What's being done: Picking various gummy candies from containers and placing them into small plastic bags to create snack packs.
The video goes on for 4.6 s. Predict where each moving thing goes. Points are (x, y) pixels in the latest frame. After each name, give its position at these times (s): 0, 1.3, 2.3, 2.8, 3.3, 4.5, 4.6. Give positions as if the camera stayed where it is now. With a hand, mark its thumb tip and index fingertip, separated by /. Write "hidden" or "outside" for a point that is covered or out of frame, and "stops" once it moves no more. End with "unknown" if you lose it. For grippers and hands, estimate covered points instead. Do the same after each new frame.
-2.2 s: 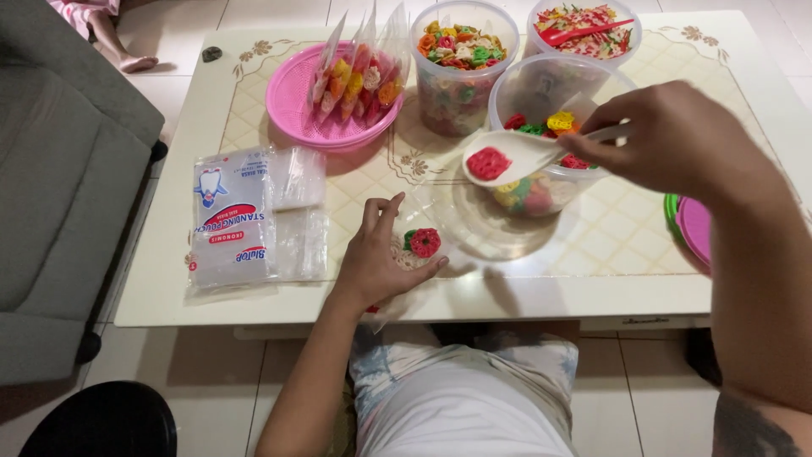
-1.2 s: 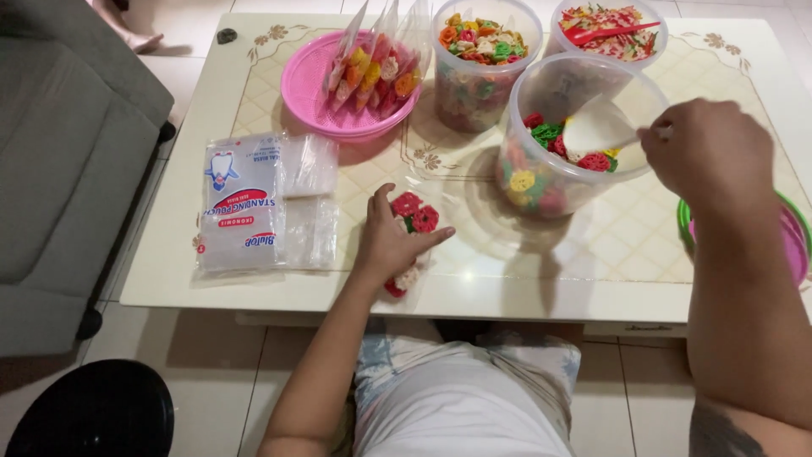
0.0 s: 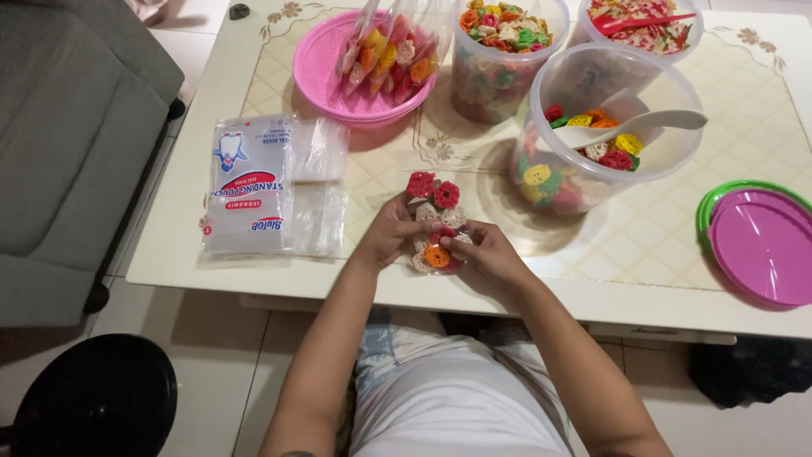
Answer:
clear pouch of red, white and orange candies: (434, 223) (428, 230) (429, 246) (431, 251) (438, 252) (434, 263) (435, 263)
red round candy: (421, 185) (407, 194) (417, 207) (421, 214) (427, 220) (427, 230) (428, 231)
left hand: (443, 228)/(435, 190) (435, 207)/(431, 184) (439, 202)/(440, 195) (445, 223)/(443, 199) (431, 195)/(445, 194) (441, 206)/(440, 207) (443, 208)/(442, 209)
right hand: (429, 240)/(436, 234) (448, 253)/(449, 244) (434, 231)/(440, 221) (436, 231)/(444, 224) (435, 234)/(444, 219) (450, 213)/(448, 210) (448, 214)/(447, 210)

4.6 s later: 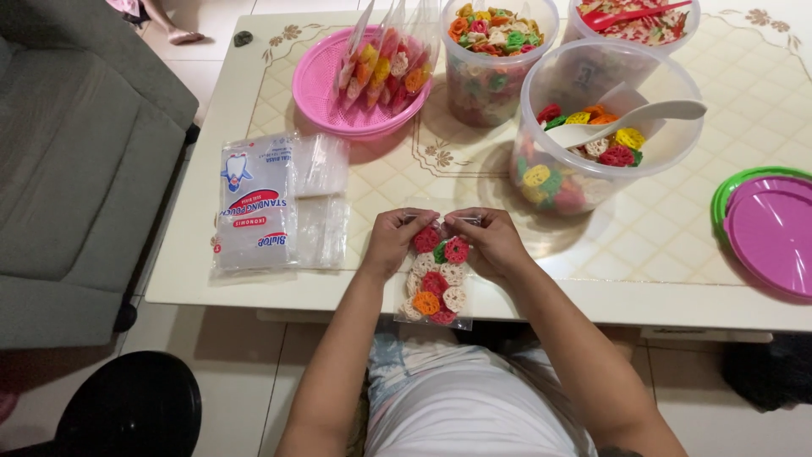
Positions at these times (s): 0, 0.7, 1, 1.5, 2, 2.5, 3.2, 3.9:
clear pouch of red, white and orange candies: (435, 270) (435, 273) (438, 275) (438, 277) (435, 269) (436, 274) (437, 267) (446, 257)
red round candy: (426, 239) (426, 242) (428, 245) (427, 248) (425, 235) (427, 242) (426, 236) (434, 224)
left hand: (439, 216)/(439, 216) (440, 215)/(439, 222) (445, 225)/(441, 221) (445, 229)/(441, 223) (420, 206)/(432, 205) (439, 220)/(437, 213) (417, 203)/(428, 210) (452, 241)/(449, 227)
right hand: (446, 221)/(446, 217) (445, 223)/(446, 221) (444, 223)/(446, 220) (436, 226)/(439, 224) (456, 207)/(452, 212) (444, 220)/(446, 221) (459, 203)/(450, 211) (480, 195)/(466, 196)

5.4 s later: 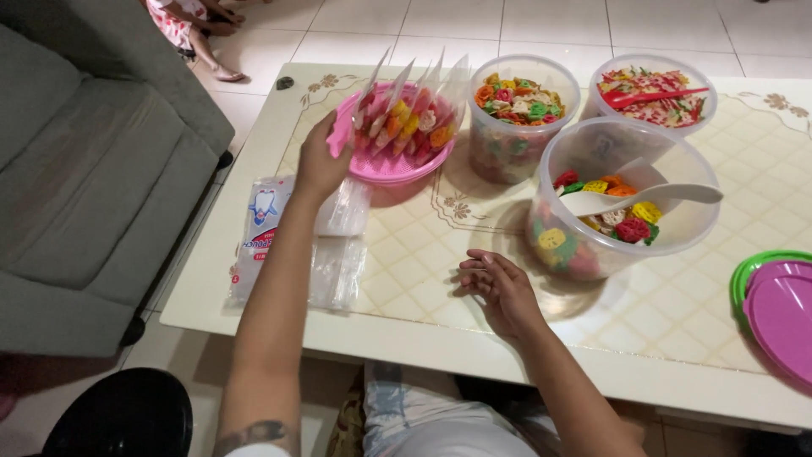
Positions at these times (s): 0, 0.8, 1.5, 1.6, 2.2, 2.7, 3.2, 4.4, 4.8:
white plastic spoon: (633, 198) (633, 198) (633, 198) (633, 198) (633, 198) (633, 198) (633, 198) (607, 203) (605, 210)
small clear plastic pouch: hidden (332, 279) (350, 290) (356, 291) (428, 301) (431, 307) (449, 311) (440, 303) (439, 302)
left hand: (355, 147)/(337, 113) (307, 297)/(252, 264) (309, 297)/(255, 263) (309, 298)/(253, 264) (327, 294)/(277, 266) (479, 369)/(477, 273) (492, 364)/(482, 276) (485, 325)/(463, 263) (485, 325)/(463, 261)
right hand: (486, 258)/(469, 252) (345, 312)/(324, 289) (374, 313)/(358, 308) (384, 310)/(366, 305) (469, 277)/(469, 270) (476, 291)/(483, 294) (486, 300)/(499, 300) (606, 203)/(646, 221) (611, 215)/(624, 212)

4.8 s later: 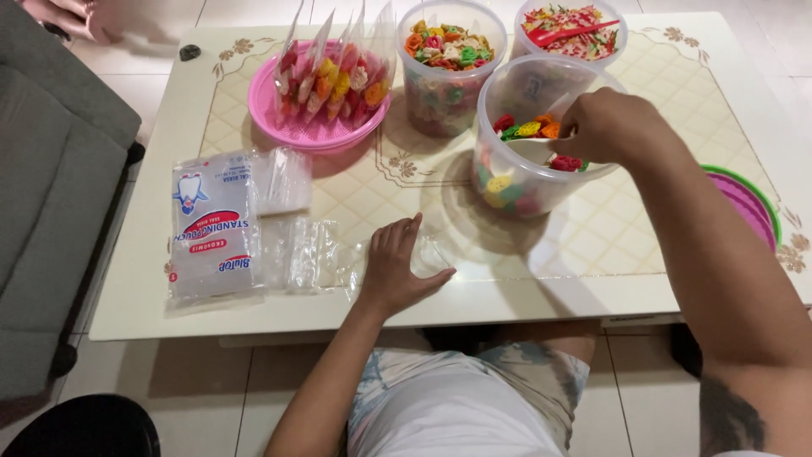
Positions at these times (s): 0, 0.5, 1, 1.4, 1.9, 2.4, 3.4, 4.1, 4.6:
white plastic spoon: (546, 149) (533, 148) (563, 116) (491, 193) (559, 122) (538, 149) (510, 162) (529, 163) (512, 162)
small clear plastic pouch: (403, 259) (403, 257) (412, 253) (420, 252) (410, 247) (409, 250) (420, 252) (412, 250) (413, 253)
yellow round candy: hidden (497, 166) (518, 130) (455, 213) hidden hidden hidden hidden hidden
green round candy: hidden hidden hidden hidden hidden (502, 170) (420, 246) hidden hidden
left hand: (451, 273)/(421, 215) (450, 271)/(420, 214) (450, 263)/(410, 202) (463, 260)/(417, 196) (448, 257)/(406, 196) (445, 259)/(408, 203) (464, 259)/(423, 189) (452, 258)/(413, 196) (454, 261)/(415, 198)
right hand: (553, 148)/(564, 144) (552, 142)/(569, 145) (599, 113)/(619, 130) (515, 197)/(532, 194) (580, 123)/(604, 118) (557, 146)/(574, 148) (540, 163)/(562, 161) (548, 164)/(563, 159) (537, 166)/(556, 155)

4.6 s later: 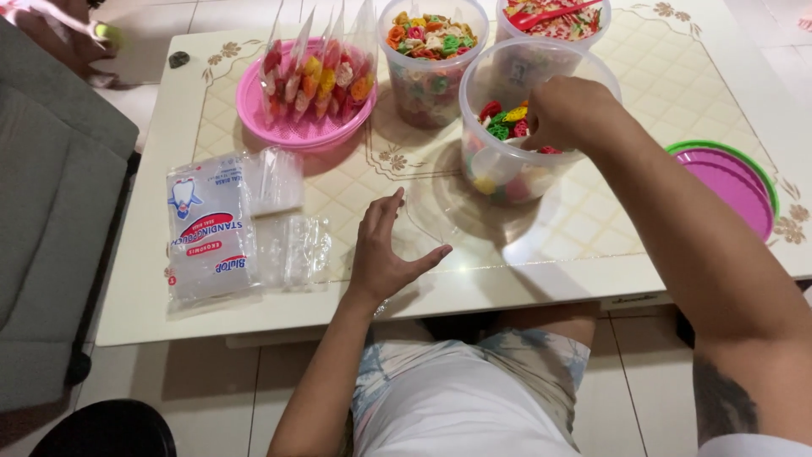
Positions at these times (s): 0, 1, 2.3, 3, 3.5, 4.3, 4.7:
white plastic spoon: (502, 150) (536, 150) (517, 147) (521, 142) (515, 140) (474, 182) (544, 123)
red round candy: hidden hidden (486, 179) (491, 175) (487, 161) (412, 241) hidden
right hand: (526, 152)/(544, 140) (552, 154)/(566, 141) (536, 147)/(553, 138) (540, 142)/(558, 138) (532, 138)/(553, 135) (493, 178)/(521, 171) (565, 117)/(588, 112)

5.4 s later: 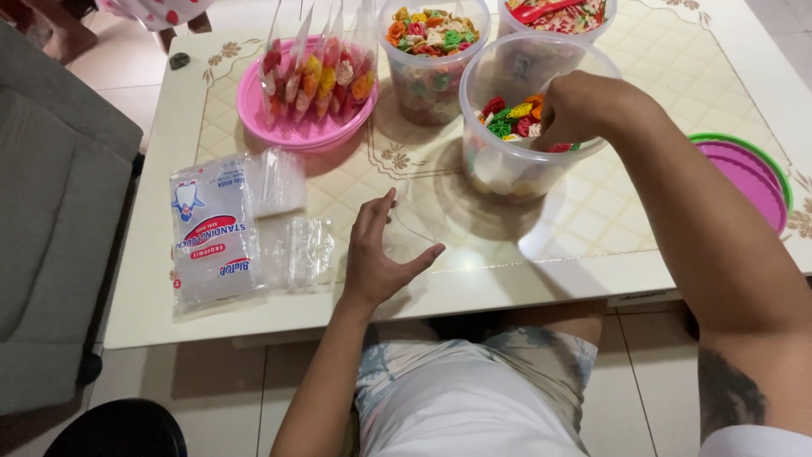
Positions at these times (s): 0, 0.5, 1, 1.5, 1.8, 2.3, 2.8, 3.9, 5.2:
white plastic spoon: (520, 150) (530, 122) (512, 162) (493, 158) (549, 100) (537, 159) (541, 161) (568, 96) (546, 95)
small clear plastic pouch: (400, 246) (397, 248) (413, 260) (404, 259) (391, 253) (383, 248) (380, 241) (397, 244) (411, 245)
green round candy: hidden hidden hidden (393, 299) (392, 282) (392, 274) (394, 267) (389, 274) hidden
yellow round candy: hidden hidden hidden hidden hidden hidden (515, 186) (528, 112) hidden
left hand: (438, 248)/(396, 193) (435, 246)/(396, 192) (456, 261)/(423, 198) (445, 251)/(412, 196) (427, 225)/(380, 191) (415, 202)/(363, 192) (409, 191)/(359, 189) (446, 214)/(394, 177) (456, 258)/(421, 190)
right hand: (535, 150)/(553, 143) (551, 116)/(573, 123) (546, 151)/(566, 154) (525, 154)/(550, 142) (570, 97)/(604, 89) (556, 152)/(562, 138) (559, 151)/(569, 142) (600, 87)/(623, 103) (574, 96)/(600, 91)

